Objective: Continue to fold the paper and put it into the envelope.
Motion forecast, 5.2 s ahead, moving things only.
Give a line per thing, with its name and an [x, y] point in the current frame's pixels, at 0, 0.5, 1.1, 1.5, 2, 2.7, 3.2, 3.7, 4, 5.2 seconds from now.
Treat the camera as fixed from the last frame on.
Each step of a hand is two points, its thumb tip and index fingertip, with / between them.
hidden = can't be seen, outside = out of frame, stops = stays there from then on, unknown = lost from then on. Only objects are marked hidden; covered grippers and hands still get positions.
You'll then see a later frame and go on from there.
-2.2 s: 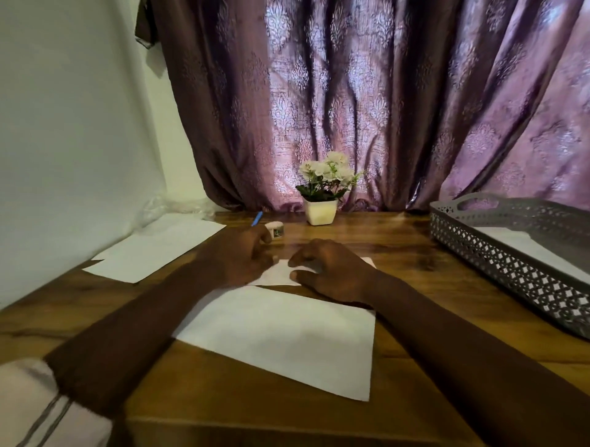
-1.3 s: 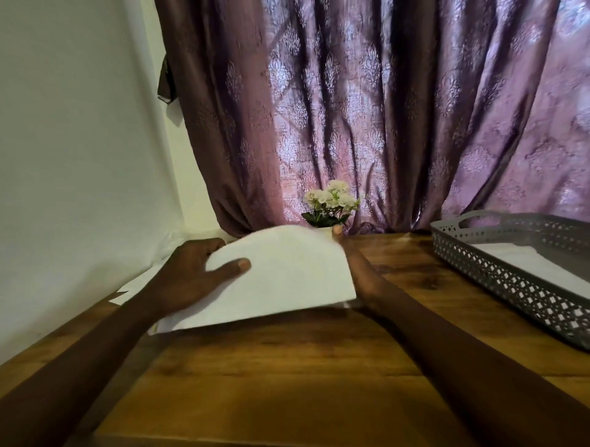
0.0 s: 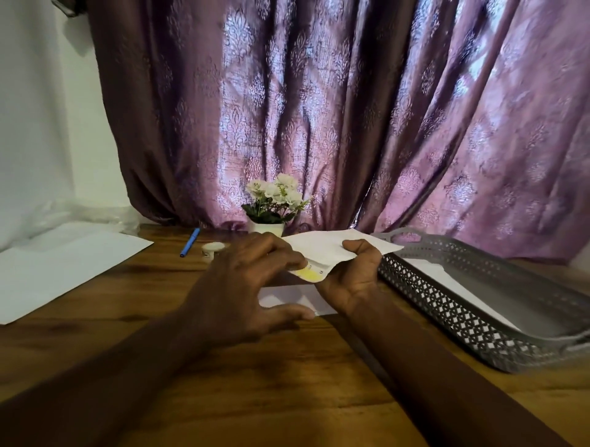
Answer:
white envelope with yellow flap strip: [330, 249] [320, 246] [310, 254] [311, 257] [327, 250] [363, 240] [353, 241] [342, 243] [335, 245] [329, 234]
folded white paper: [290, 297] [290, 297] [290, 297] [290, 297] [290, 297] [273, 299] [264, 283] [261, 279] [263, 291] [266, 282]
left hand: [309, 304]/[301, 264] [286, 275]/[302, 242] [309, 332]/[312, 264] [330, 351]/[322, 273] [276, 296]/[314, 263] [273, 298]/[261, 284] [258, 273]/[261, 265] [265, 255]/[262, 259] [270, 252]/[266, 247] [269, 274]/[251, 248]
right hand: [340, 242]/[315, 231] [322, 253]/[286, 235] [316, 245]/[297, 241] [320, 222]/[290, 235] [335, 249]/[319, 237] [380, 231]/[359, 226] unknown

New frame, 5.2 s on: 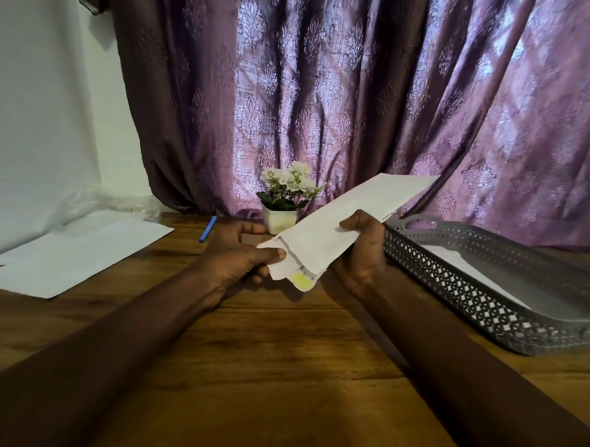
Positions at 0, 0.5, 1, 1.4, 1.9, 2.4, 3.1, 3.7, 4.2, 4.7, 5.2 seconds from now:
white envelope with yellow flap strip: [343, 219] [347, 206] [342, 212] [337, 206] [326, 215] [348, 210] [327, 213] [286, 257] [261, 272] [259, 274] [247, 276]
folded white paper: [281, 261] [268, 250] [267, 242] hidden hidden hidden hidden hidden hidden hidden hidden
left hand: [284, 257]/[267, 233] [267, 235]/[256, 242] [276, 238]/[264, 240] [267, 223]/[270, 235] [270, 230]/[268, 227] [241, 225]/[246, 226] [260, 228]/[257, 224] [212, 281]/[225, 274] [270, 276]/[274, 255] [257, 275]/[233, 249] [242, 245]/[236, 236]
right hand: [343, 226]/[326, 214] [337, 209]/[337, 204] [329, 212]/[315, 212] [310, 226]/[297, 222] [304, 228]/[301, 218] [306, 230]/[312, 215] [291, 236]/[298, 222] [337, 235]/[340, 232] [284, 271]/[276, 252] [276, 270]/[289, 253] [275, 260]/[285, 253]

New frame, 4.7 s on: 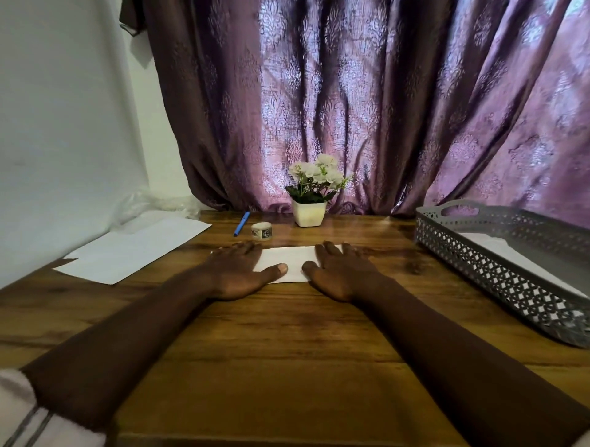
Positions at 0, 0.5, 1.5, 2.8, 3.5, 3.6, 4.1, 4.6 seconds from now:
white envelope with yellow flap strip: [288, 264] [273, 264] stops
small roll of stamps: [262, 231] [265, 230] [289, 243] [253, 234] hidden hidden hidden hidden
single postage stamp: hidden hidden hidden [300, 223] [296, 239] [297, 239] [293, 235] [300, 235]
left hand: [285, 264]/[263, 241] [271, 237]/[266, 229] [282, 260]/[289, 246] [262, 241]/[258, 221] [279, 222]/[282, 218] [281, 214]/[283, 219] [282, 237]/[289, 225] [292, 238]/[295, 236]
right hand: [303, 260]/[317, 244] [303, 250]/[313, 244] [304, 238]/[300, 236] [309, 228]/[307, 225] [301, 242]/[301, 238] [303, 243]/[305, 239] [305, 237]/[310, 221] [312, 235]/[309, 220]

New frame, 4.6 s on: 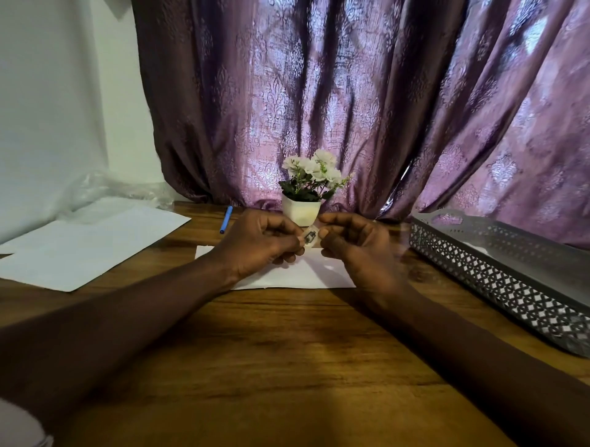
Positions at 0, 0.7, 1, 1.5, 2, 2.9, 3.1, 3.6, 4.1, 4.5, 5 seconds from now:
white envelope with yellow flap strip: [281, 273] [281, 273] [281, 273] [281, 273] [281, 273] [281, 273] [281, 273] [281, 273] [281, 273] [287, 280] [394, 223]
single postage stamp: [310, 237] [326, 231] [337, 253] [338, 255] hidden hidden hidden hidden [340, 259] hidden hidden
left hand: [301, 240]/[304, 237] [307, 250]/[307, 245] [308, 270]/[309, 262] [308, 271]/[310, 263] [308, 271]/[311, 265] [309, 273]/[312, 263] [308, 273]/[312, 261] [309, 271]/[312, 259] [306, 271]/[309, 258] [311, 278]/[307, 264] [375, 326]/[381, 275]
right hand: [323, 237]/[321, 221] [336, 230]/[331, 227] [342, 247]/[338, 250] [338, 250]/[338, 255] [341, 253]/[342, 254] [344, 258]/[334, 257] [349, 263]/[337, 263] [345, 267]/[337, 250] [341, 259]/[346, 250] [307, 262]/[320, 252] [435, 218]/[448, 223]

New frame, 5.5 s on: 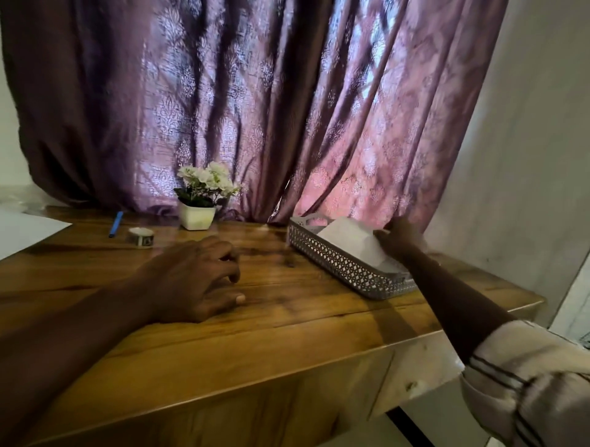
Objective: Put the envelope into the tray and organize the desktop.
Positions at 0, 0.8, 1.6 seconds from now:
white envelope with yellow flap strip: [358, 241] [339, 242] [339, 242]
blue pen: [116, 223] hidden [127, 217]
left hand: [245, 297]/[237, 282] [157, 220]/[151, 202] [125, 225]/[125, 229]
right hand: [376, 232]/[386, 232] [144, 244]/[170, 215] [139, 239]/[144, 240]

